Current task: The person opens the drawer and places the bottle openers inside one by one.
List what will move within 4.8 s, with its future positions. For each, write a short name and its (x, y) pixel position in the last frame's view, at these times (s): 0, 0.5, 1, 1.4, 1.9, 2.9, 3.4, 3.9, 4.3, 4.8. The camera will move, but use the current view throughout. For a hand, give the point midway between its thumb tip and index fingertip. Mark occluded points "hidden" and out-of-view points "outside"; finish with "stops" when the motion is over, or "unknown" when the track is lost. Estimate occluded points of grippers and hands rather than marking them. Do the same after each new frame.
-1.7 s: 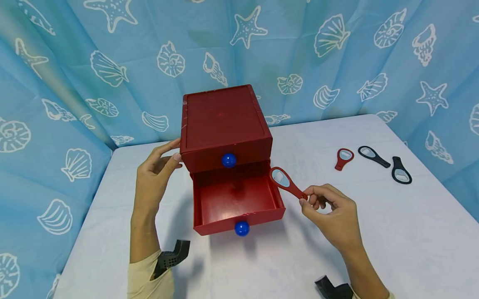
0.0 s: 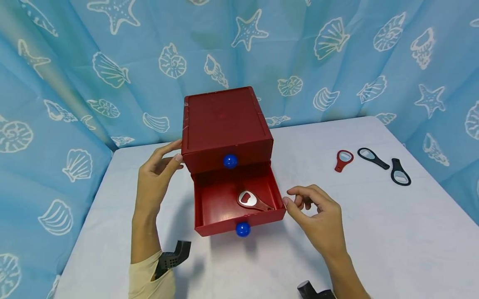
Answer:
red bottle opener: (344, 160) (344, 160) (344, 160) (344, 160) (345, 160) (346, 155) (344, 156) (340, 152) (327, 149) (314, 149)
right hand: (290, 194) (317, 181) (339, 173) (341, 174) (339, 171) (347, 168) (348, 168) (346, 164) (337, 159) (327, 159)

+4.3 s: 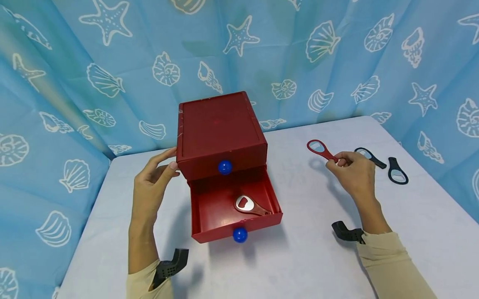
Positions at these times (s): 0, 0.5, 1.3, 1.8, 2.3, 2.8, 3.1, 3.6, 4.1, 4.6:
red bottle opener: (321, 150) (308, 151) (294, 158) (272, 173) (252, 185) (239, 201) stops
right hand: (333, 160) (322, 160) (316, 167) (296, 179) (277, 191) (265, 198) (278, 200) (281, 211) (280, 210) (279, 206)

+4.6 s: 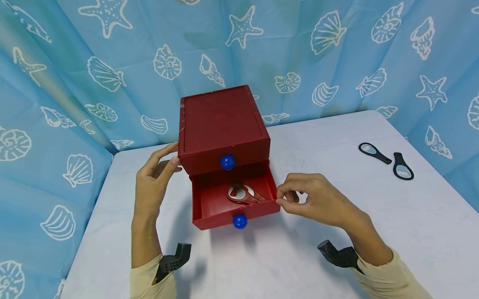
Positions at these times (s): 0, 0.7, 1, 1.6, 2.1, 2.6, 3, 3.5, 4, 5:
red drawer with blue knob: (235, 199) (235, 198) (236, 195) (234, 193) (233, 192) (233, 190) stops
right hand: (282, 202) (281, 200) (281, 196) (279, 191) (277, 189) (276, 185) (275, 184) (275, 183) stops

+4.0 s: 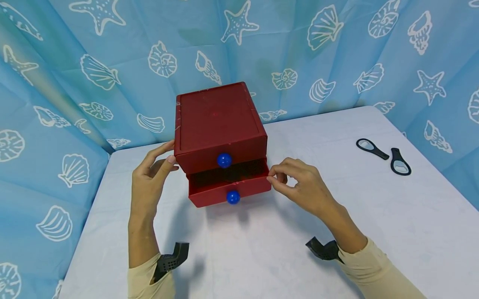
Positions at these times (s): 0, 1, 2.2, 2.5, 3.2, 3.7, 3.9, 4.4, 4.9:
right hand: (272, 179) (271, 177) (270, 174) (270, 173) (269, 172) (270, 170) (269, 170) stops

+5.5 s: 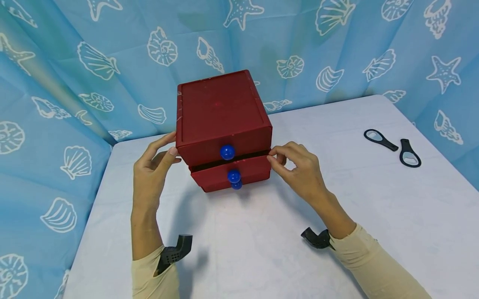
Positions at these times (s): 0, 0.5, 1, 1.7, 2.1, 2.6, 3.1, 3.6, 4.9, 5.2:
red drawer with blue knob: (237, 185) (237, 185) (237, 185) (237, 185) (233, 181) (234, 186) (236, 195) (239, 202) (242, 207) (242, 207)
right hand: (272, 158) (271, 154) (272, 151) (245, 186) (240, 189) (242, 198) (246, 213) (249, 227) (357, 170) (391, 158)

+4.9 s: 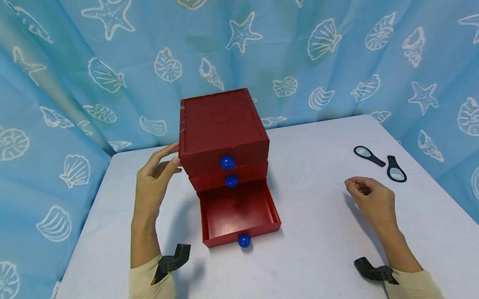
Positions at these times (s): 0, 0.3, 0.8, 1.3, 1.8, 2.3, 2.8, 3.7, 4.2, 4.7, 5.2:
black bottle opener: (395, 170) (395, 170) (395, 170) (397, 168) (401, 168) (385, 167) (373, 167) (353, 174) (338, 177) (330, 181) (317, 186)
right hand: (347, 182) (378, 170) (394, 175) (396, 178) (400, 179) (386, 176) (374, 177) (355, 184) (342, 188) (333, 192) (322, 196)

